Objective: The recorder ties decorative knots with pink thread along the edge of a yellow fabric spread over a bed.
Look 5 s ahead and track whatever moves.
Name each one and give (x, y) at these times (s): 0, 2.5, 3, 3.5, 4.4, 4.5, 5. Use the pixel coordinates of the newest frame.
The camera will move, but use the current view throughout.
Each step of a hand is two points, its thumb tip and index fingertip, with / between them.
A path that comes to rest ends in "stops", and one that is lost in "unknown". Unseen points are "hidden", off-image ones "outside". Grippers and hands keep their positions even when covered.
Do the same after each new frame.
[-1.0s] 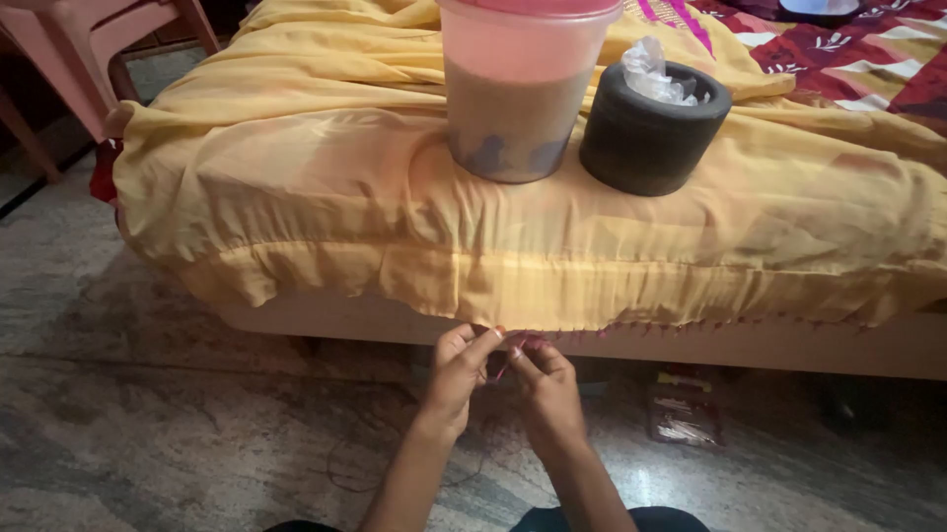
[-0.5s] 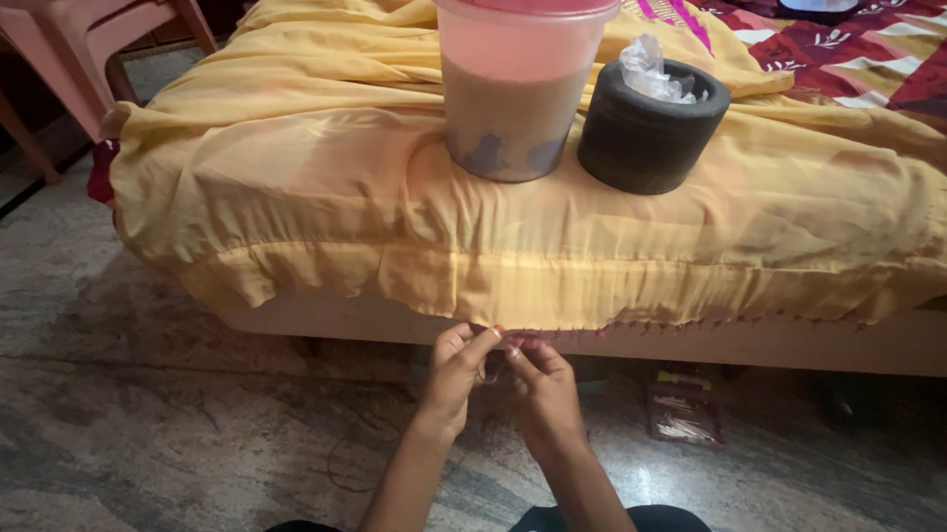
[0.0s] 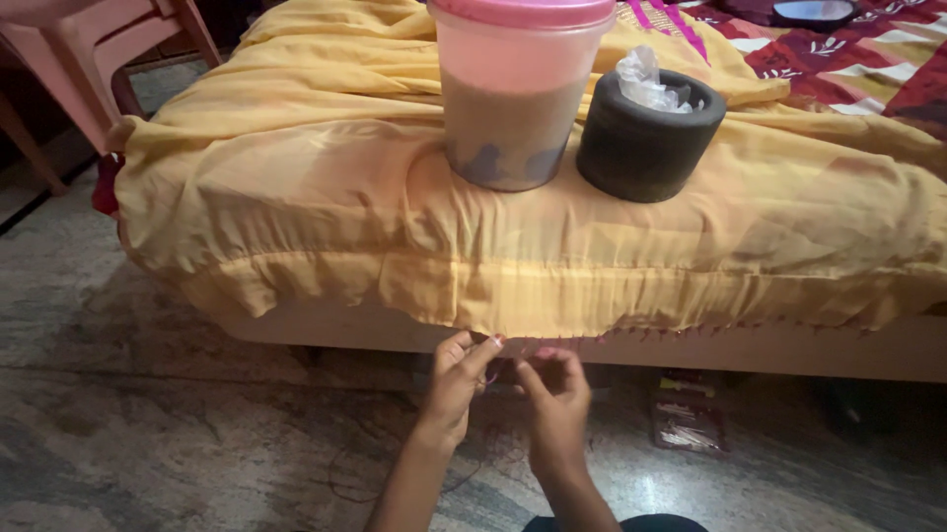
pink thread: (500, 369) (582, 426) (586, 432) (501, 372) (505, 413) (504, 414) (511, 424)
left hand: (497, 339)/(498, 345) (495, 353)/(502, 346) (501, 357)/(507, 354) (496, 384)/(496, 373) (490, 448)/(486, 444) (486, 445)/(482, 440) (496, 442)/(497, 438)

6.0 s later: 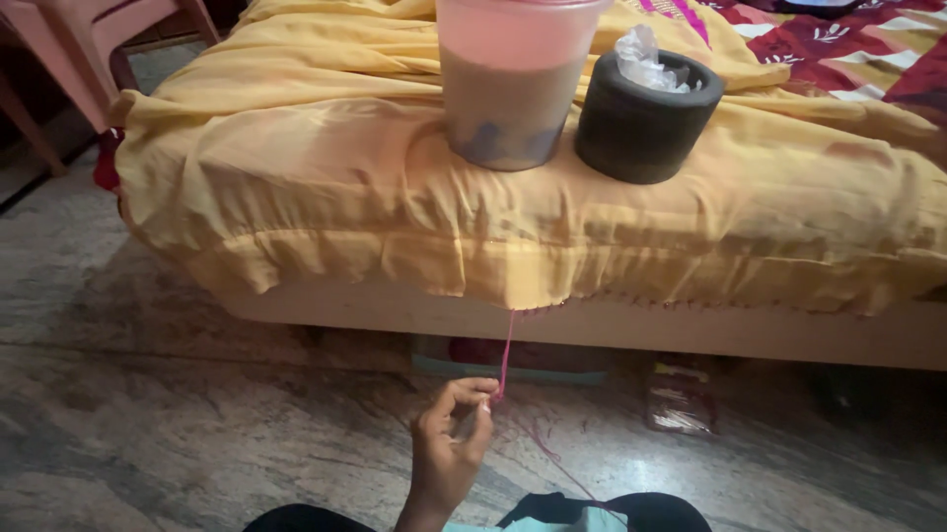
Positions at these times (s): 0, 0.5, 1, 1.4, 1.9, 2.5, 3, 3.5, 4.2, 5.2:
pink thread: (500, 390) (510, 385) (508, 330) (510, 330) (511, 322) (527, 315) (533, 303) (522, 304) (504, 333) (503, 329)
left hand: (485, 407)/(486, 405) (500, 391)/(501, 391) (502, 336)/(502, 338) (500, 341)/(509, 341) (500, 314)/(508, 327) (521, 309)/(519, 313) (524, 302)/(523, 304) (513, 306)/(514, 302) (496, 330)/(490, 335) (492, 330)/(488, 328)
right hand: (653, 496)/(654, 483) (512, 497)/(506, 477) unknown

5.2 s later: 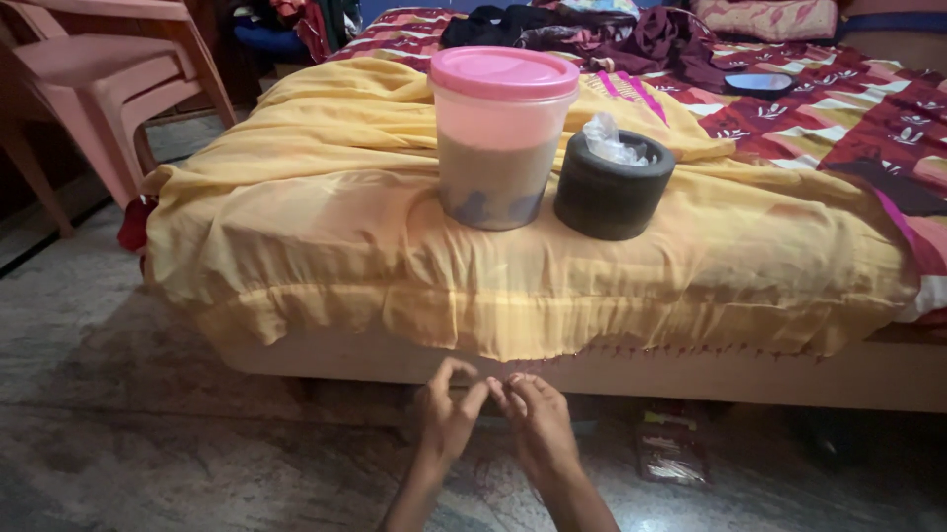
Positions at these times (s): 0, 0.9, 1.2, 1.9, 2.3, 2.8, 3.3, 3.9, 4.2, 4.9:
pink thread: (491, 381) (508, 363) (507, 368) (515, 368) (512, 368) (515, 360) (520, 376) (514, 369) (521, 359) (533, 358)
left hand: (481, 383)/(477, 381) (506, 347)/(502, 374) (502, 361)/(500, 369) (507, 371)/(511, 375) (497, 367)/(499, 383) (511, 348)/(524, 370) (508, 374)/(514, 378) (509, 372)/(514, 376) (509, 356)/(506, 377) (524, 364)/(525, 357)
right hand: (515, 379)/(511, 382) (517, 411)/(504, 382) (519, 422)/(502, 390) (525, 383)/(524, 366) (535, 392)/(530, 374) (536, 399)/(524, 374) (515, 431)/(504, 400) (529, 380)/(528, 367) (535, 380)/(534, 367) (538, 367)/(534, 363)

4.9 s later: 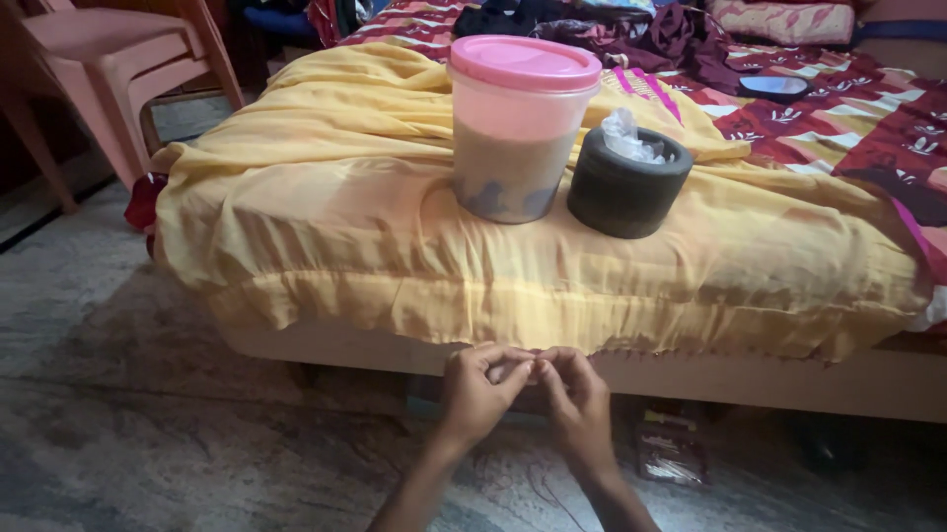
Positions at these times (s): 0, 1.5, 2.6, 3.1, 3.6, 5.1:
pink thread: (536, 359) (512, 375) (506, 365) (501, 382) (502, 390) (467, 530)
left hand: (527, 364)/(528, 358) (491, 383)/(492, 390) (501, 372)/(509, 367) (496, 387)/(501, 386) (496, 388)/(501, 389) (405, 488)/(397, 486)

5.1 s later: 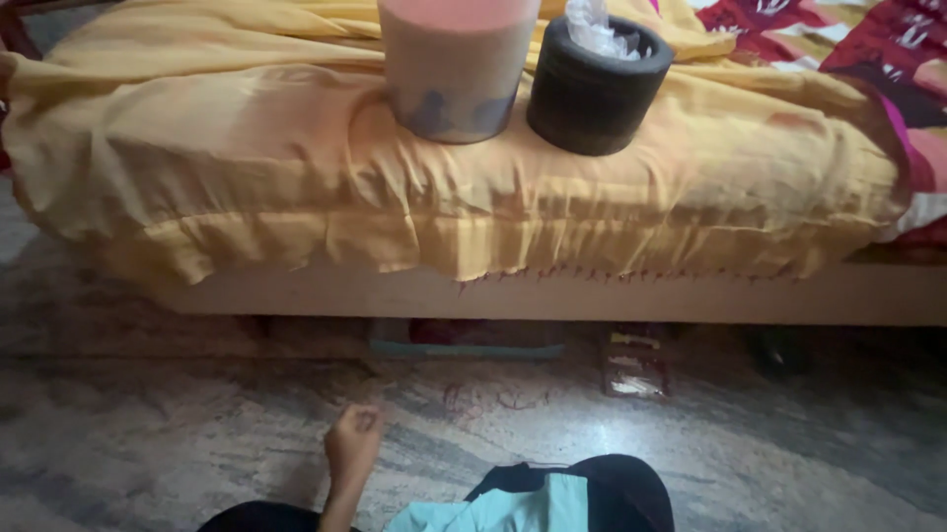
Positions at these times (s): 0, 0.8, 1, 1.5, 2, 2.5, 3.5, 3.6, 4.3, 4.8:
pink thread: (444, 448) (479, 469) (476, 473) (490, 467) (478, 491) (510, 469) (492, 433) (493, 433) (485, 430) (496, 452)
black-handled scissors: hidden hidden hidden (661, 513) outside outside hidden hidden hidden hidden
left hand: (379, 415)/(371, 414) (346, 420)/(340, 422) (351, 425)/(343, 427) (340, 425)/(334, 424) (279, 409)/(270, 407) (274, 409)/(263, 413) (306, 404)/(299, 400) (317, 400)/(312, 395) (471, 432)/(482, 427) (429, 424)/(441, 408)

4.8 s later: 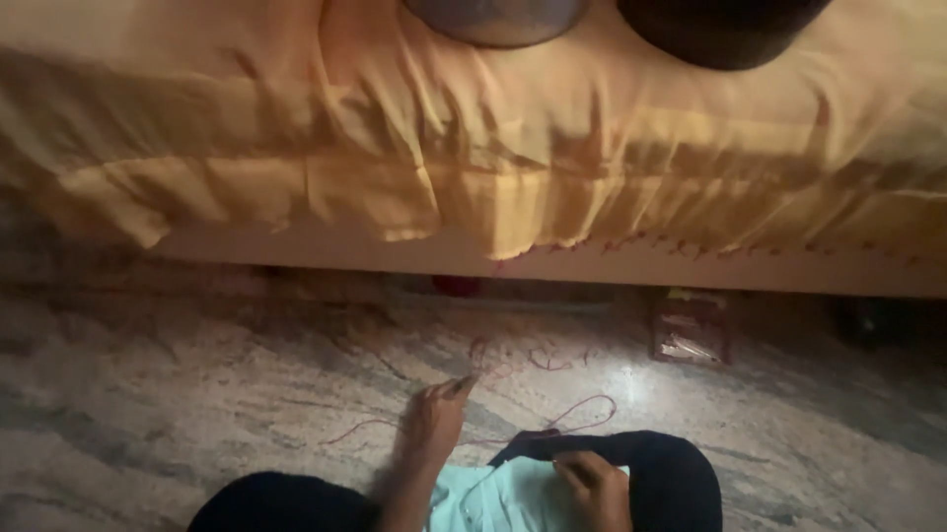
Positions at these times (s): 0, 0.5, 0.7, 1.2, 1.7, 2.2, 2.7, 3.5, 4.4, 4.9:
pink thread: (533, 432) (545, 425) (557, 431) (491, 407) (494, 410) (500, 387) (511, 303) (484, 282) stops
left hand: (458, 398)/(472, 380) (455, 397)/(470, 369) (449, 384)/(448, 365) (466, 381)/(480, 343) (473, 395)/(496, 360) (469, 358)/(503, 347) (462, 231)/(462, 225) (465, 260)/(457, 249) stops
right hand: (560, 466)/(561, 456) (560, 449)/(563, 439) (568, 440)/(567, 426) (502, 418)/(502, 401) (509, 429)/(507, 412) (513, 393)/(513, 380) (519, 302)/(514, 288) (492, 291)/(491, 282) stops

